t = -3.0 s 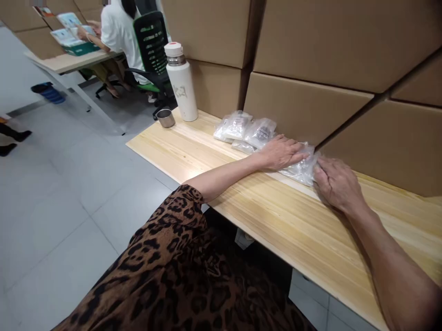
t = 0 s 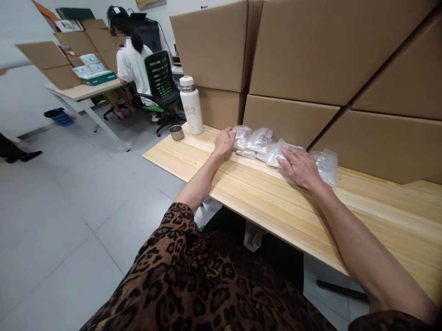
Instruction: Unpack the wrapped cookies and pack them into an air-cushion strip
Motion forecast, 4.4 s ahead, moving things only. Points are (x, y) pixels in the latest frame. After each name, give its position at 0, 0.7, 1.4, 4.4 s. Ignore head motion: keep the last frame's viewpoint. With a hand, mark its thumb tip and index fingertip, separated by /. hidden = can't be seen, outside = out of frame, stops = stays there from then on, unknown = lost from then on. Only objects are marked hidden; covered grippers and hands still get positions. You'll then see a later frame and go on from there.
clear air-cushion strip: (240, 137) (240, 136) (236, 134) (368, 204)
left hand: (234, 130)/(232, 129) (231, 127)/(228, 127) (232, 134)/(229, 132) (218, 137)/(212, 132)
right hand: (279, 159)/(279, 150) (287, 159)/(292, 147) (290, 158)/(290, 144) (357, 185)/(367, 173)

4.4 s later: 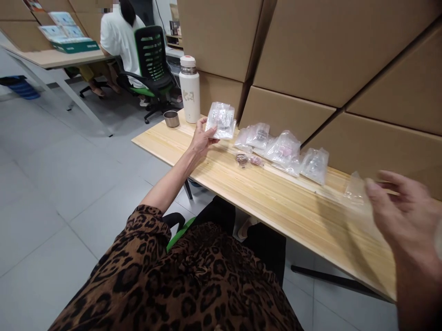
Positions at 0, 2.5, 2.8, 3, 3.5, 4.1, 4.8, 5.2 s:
clear air-cushion strip: (354, 198) (369, 204) stops
clear air-cushion strip: (221, 120) hidden outside stops
clear air-cushion strip: (259, 135) (259, 135) (259, 135) (259, 135) (259, 135) (266, 132) (278, 151) (273, 154)
wrapped brown cookie: (241, 159) (241, 159) (269, 185) (272, 194) stops
wrapped pink cookie: (256, 161) (256, 161) (265, 167) (268, 178) stops
left hand: (218, 126)/(212, 120) (256, 166)/(251, 151) (277, 194)/(273, 176) (280, 204)/(276, 184) (260, 153)/(255, 147) (257, 144)/(255, 138) (267, 164)/(267, 159) unknown

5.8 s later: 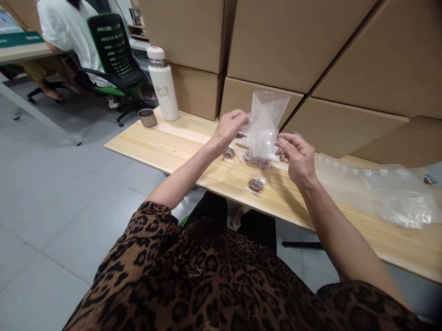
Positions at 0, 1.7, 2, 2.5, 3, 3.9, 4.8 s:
clear air-cushion strip: (264, 124) hidden (352, 168) (341, 170) stops
clear air-cushion strip: (227, 131) (227, 131) (229, 130) (225, 126) (227, 130) (267, 101) (400, 104)
left hand: (247, 121)/(247, 123) (253, 182)/(256, 176) (235, 138)/(225, 128) (224, 137)/(217, 123) (228, 142)/(219, 125) (244, 124)/(244, 128) (263, 133)/(257, 103)

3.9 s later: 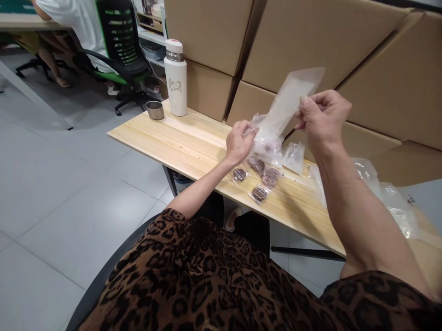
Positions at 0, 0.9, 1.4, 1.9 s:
clear air-cushion strip: (283, 109) (405, 127) (369, 165) (349, 186)
left hand: (256, 128)/(255, 131) (277, 138)/(273, 109) (245, 151)/(243, 133) (274, 150)/(266, 131)
right hand: (296, 97)/(304, 106) outside/(441, 142) unknown

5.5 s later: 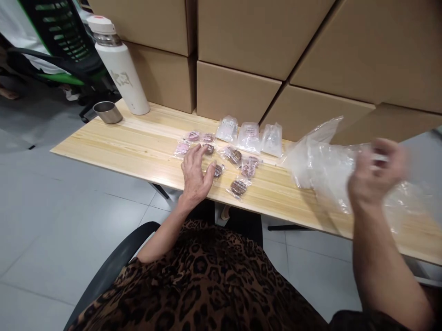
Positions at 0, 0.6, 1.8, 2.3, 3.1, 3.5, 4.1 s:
clear air-cushion strip: (272, 139) (272, 140) hidden hidden (368, 184) stops
clear air-cushion strip: (249, 137) (249, 137) (249, 137) (249, 137) (249, 137) (248, 135) (233, 128)
left hand: (214, 163)/(208, 147) (214, 167)/(210, 154) (194, 136)/(176, 123) (209, 147)/(190, 127) (212, 149)/(198, 130) (225, 149)/(215, 131) (225, 129)/(237, 129)
right hand: (359, 150)/(366, 136) (279, 139)/(280, 140) unknown

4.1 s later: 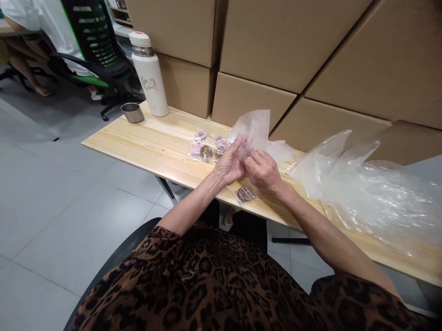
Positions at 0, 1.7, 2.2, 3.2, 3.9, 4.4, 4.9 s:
clear air-cushion strip: (250, 133) (361, 183) (347, 183) stops
clear air-cushion strip: (240, 134) (240, 134) (240, 134) (245, 151) (255, 138) (342, 153) outside
left hand: (240, 134)/(252, 135) (265, 210)/(268, 192) (257, 189)/(260, 186) (230, 141)/(249, 145) (233, 137)/(251, 137) (221, 145)/(215, 127) (228, 165)/(221, 141)
right hand: (245, 161)/(244, 169) (400, 173)/(416, 197) (331, 142)/(336, 129) (253, 165)/(252, 161) (262, 120)/(268, 126) unknown

